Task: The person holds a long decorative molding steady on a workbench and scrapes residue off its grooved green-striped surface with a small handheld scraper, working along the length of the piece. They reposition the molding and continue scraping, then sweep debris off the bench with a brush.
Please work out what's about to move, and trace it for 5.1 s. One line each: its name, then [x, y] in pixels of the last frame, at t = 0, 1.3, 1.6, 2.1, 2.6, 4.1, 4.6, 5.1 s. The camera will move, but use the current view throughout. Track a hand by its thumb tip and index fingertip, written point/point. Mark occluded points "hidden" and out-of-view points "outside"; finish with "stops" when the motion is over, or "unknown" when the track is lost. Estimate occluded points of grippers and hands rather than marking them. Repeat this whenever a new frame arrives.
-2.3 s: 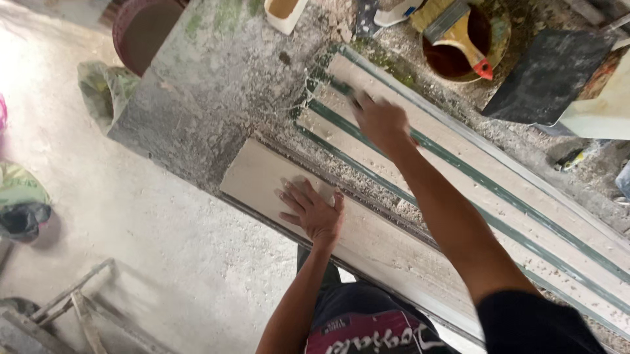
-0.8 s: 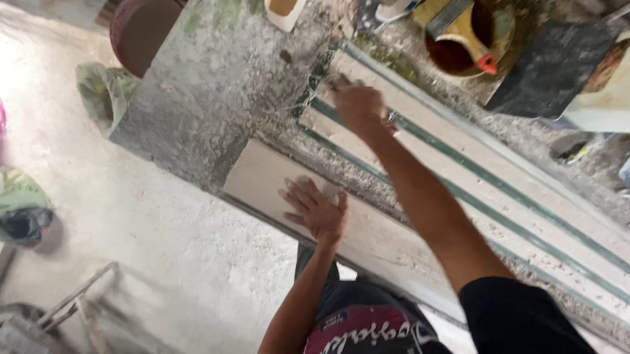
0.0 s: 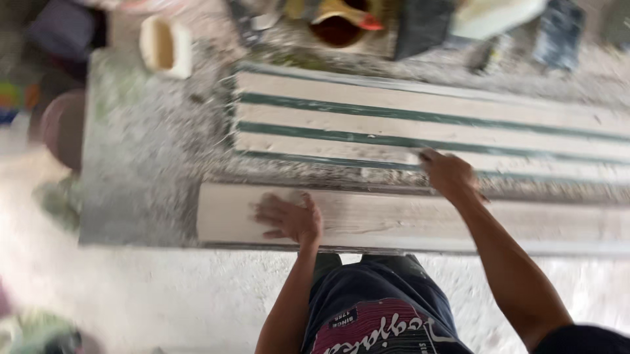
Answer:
small dark scraper with red-tipped handle: [429, 157] [523, 248] [552, 241] [626, 143] [587, 102] [564, 103] [573, 104] [614, 110]
left hand: [302, 187]/[264, 191] [445, 211]/[440, 210] [487, 185]/[484, 180] [504, 117]/[460, 122] [496, 121]/[462, 121] [506, 114]/[473, 116] [509, 116]/[477, 116] [449, 111]/[405, 113]
right hand: [420, 161]/[420, 154] [520, 257]/[520, 240] [556, 246]/[549, 235] outside/[626, 142] [598, 113]/[581, 104] [575, 110]/[560, 100] [588, 111]/[569, 97] [610, 119]/[592, 105]

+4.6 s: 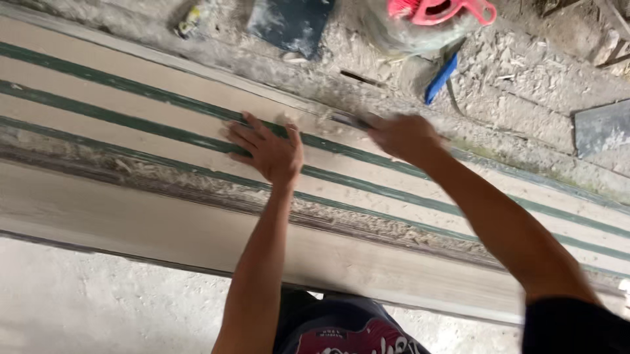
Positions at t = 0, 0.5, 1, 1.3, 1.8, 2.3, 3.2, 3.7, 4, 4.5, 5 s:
small dark scraper with red-tipped handle: [362, 123] [390, 138] [387, 139] [276, 96] [272, 86] [295, 96] [297, 103] [262, 87] [266, 88] [295, 104] [239, 79]
left hand: [288, 121]/[243, 112] [204, 97]/[155, 88] [209, 98]/[154, 86] [207, 97]/[153, 82] [205, 90]/[150, 78] [205, 93]/[154, 80] [156, 83]/[107, 58] [93, 55]/[31, 39] [100, 60]/[38, 44] [104, 62]/[40, 45] [102, 60]/[44, 44]
right hand: [372, 134]/[362, 114] [380, 146]/[378, 128] [378, 148]/[378, 126] [281, 105]/[284, 91] [267, 93]/[279, 85] [297, 107]/[291, 89] [283, 111]/[289, 83] [253, 95]/[263, 77] [256, 98]/[263, 76] [282, 110]/[294, 89] [229, 89]/[235, 67]

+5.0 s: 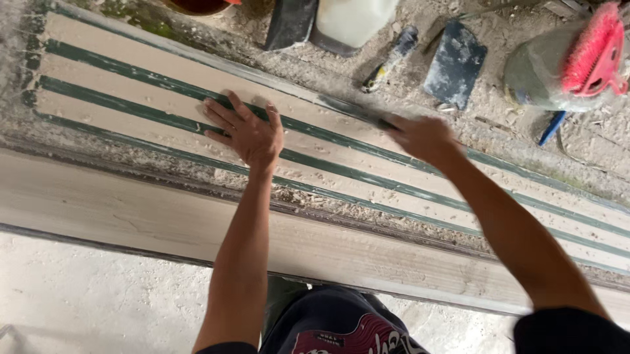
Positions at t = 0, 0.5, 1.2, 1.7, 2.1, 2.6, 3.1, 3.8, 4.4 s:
small dark scraper with red-tipped handle: [391, 126] [328, 105] [390, 124] [282, 95] [280, 92] [297, 91] [318, 104] [251, 80] [180, 48]
left hand: [269, 106]/[226, 92] [266, 104]/[226, 91] [265, 102]/[228, 91] [260, 110]/[224, 91] [157, 65]/[111, 52] [160, 67]/[109, 52] [157, 63]/[106, 46] [152, 58]/[107, 42] [147, 53]/[108, 42]
right hand: [386, 135]/[383, 114] [333, 117]/[326, 96] [376, 129]/[378, 108] [272, 104]/[274, 82] [268, 94]/[274, 76] [284, 97]/[289, 81] [305, 109]/[309, 88] [240, 85]/[249, 71] [170, 54]/[170, 30]

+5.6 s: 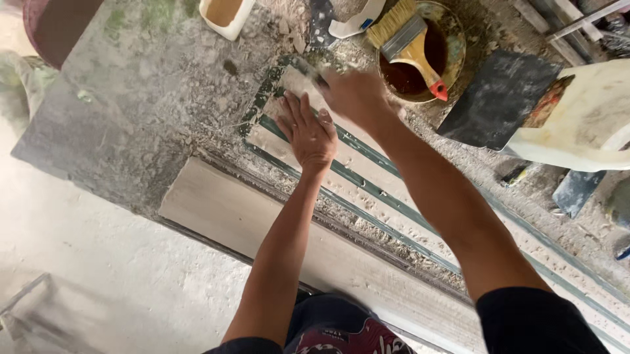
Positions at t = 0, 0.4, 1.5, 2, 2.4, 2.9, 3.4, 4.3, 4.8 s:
small dark scraper with red-tipped handle: [321, 81] [364, 113] [323, 76] [452, 206] [446, 234] [487, 222] [350, 106] [367, 123] [312, 71]
left hand: [322, 108]/[300, 91] [322, 109]/[302, 92] [325, 110]/[303, 93] [322, 118]/[303, 99] [316, 118]/[289, 99] [336, 159]/[292, 113] [345, 156]/[302, 110] [351, 161]/[315, 115] [349, 164]/[313, 115]
right hand: [320, 90]/[330, 77] [349, 115]/[353, 94] [308, 76]/[313, 70] [459, 225]/[458, 215] [445, 246]/[444, 228] [484, 222]/[483, 212] [343, 109]/[338, 101] [368, 126]/[350, 100] [309, 82]/[308, 70]

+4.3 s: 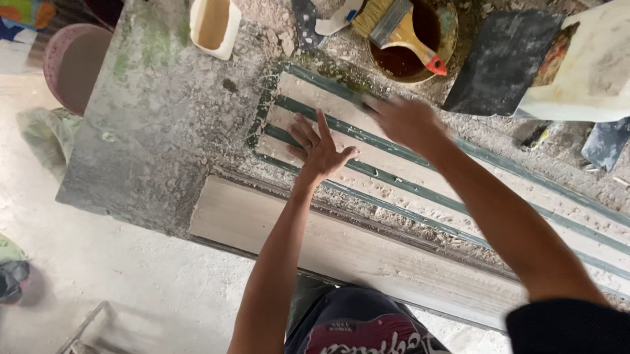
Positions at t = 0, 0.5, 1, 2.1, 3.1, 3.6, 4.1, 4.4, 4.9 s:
small dark scraper with red-tipped handle: [369, 106] [306, 67] [350, 93] [410, 335] [475, 249] [532, 253] [587, 283] [550, 243] [550, 237]
left hand: [362, 148]/[318, 109] [359, 151]/[316, 109] [360, 148]/[320, 108] [302, 215]/[296, 214] [408, 269]/[384, 229] [398, 268]/[371, 225] [389, 266]/[365, 226] [390, 262]/[364, 223] [401, 269]/[372, 228]
right hand: [370, 110]/[348, 87] [305, 78]/[302, 67] [350, 101]/[350, 94] [411, 342]/[406, 332] [473, 259]/[475, 244] [531, 263]/[527, 243] [588, 289]/[584, 274] [555, 249]/[546, 228] [553, 248]/[549, 232]

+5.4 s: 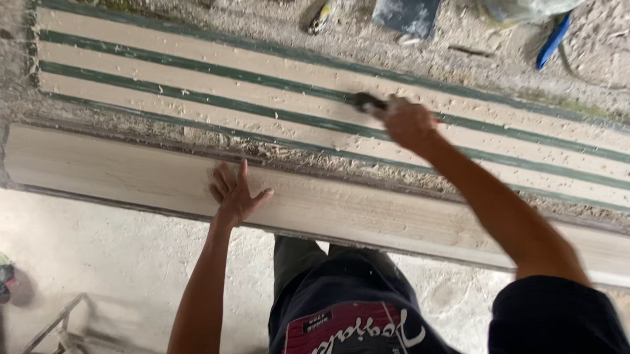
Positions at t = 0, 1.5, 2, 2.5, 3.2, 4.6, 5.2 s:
small dark scraper with red-tipped handle: [372, 103] [279, 72] [326, 80] [192, 51] [80, 23] [346, 271] [436, 178]
left hand: [273, 193]/[240, 160] [280, 183]/[245, 152] [285, 182]/[256, 152] [271, 184]/[252, 154] [167, 128]/[141, 99] [206, 156]/[204, 154] [295, 140]/[271, 102]
right hand: [386, 116]/[371, 107] [281, 86]/[275, 78] [331, 95]/[324, 87] [186, 61]/[216, 63] [99, 34]/[78, 29] [337, 276]/[340, 276] [434, 189]/[439, 176]

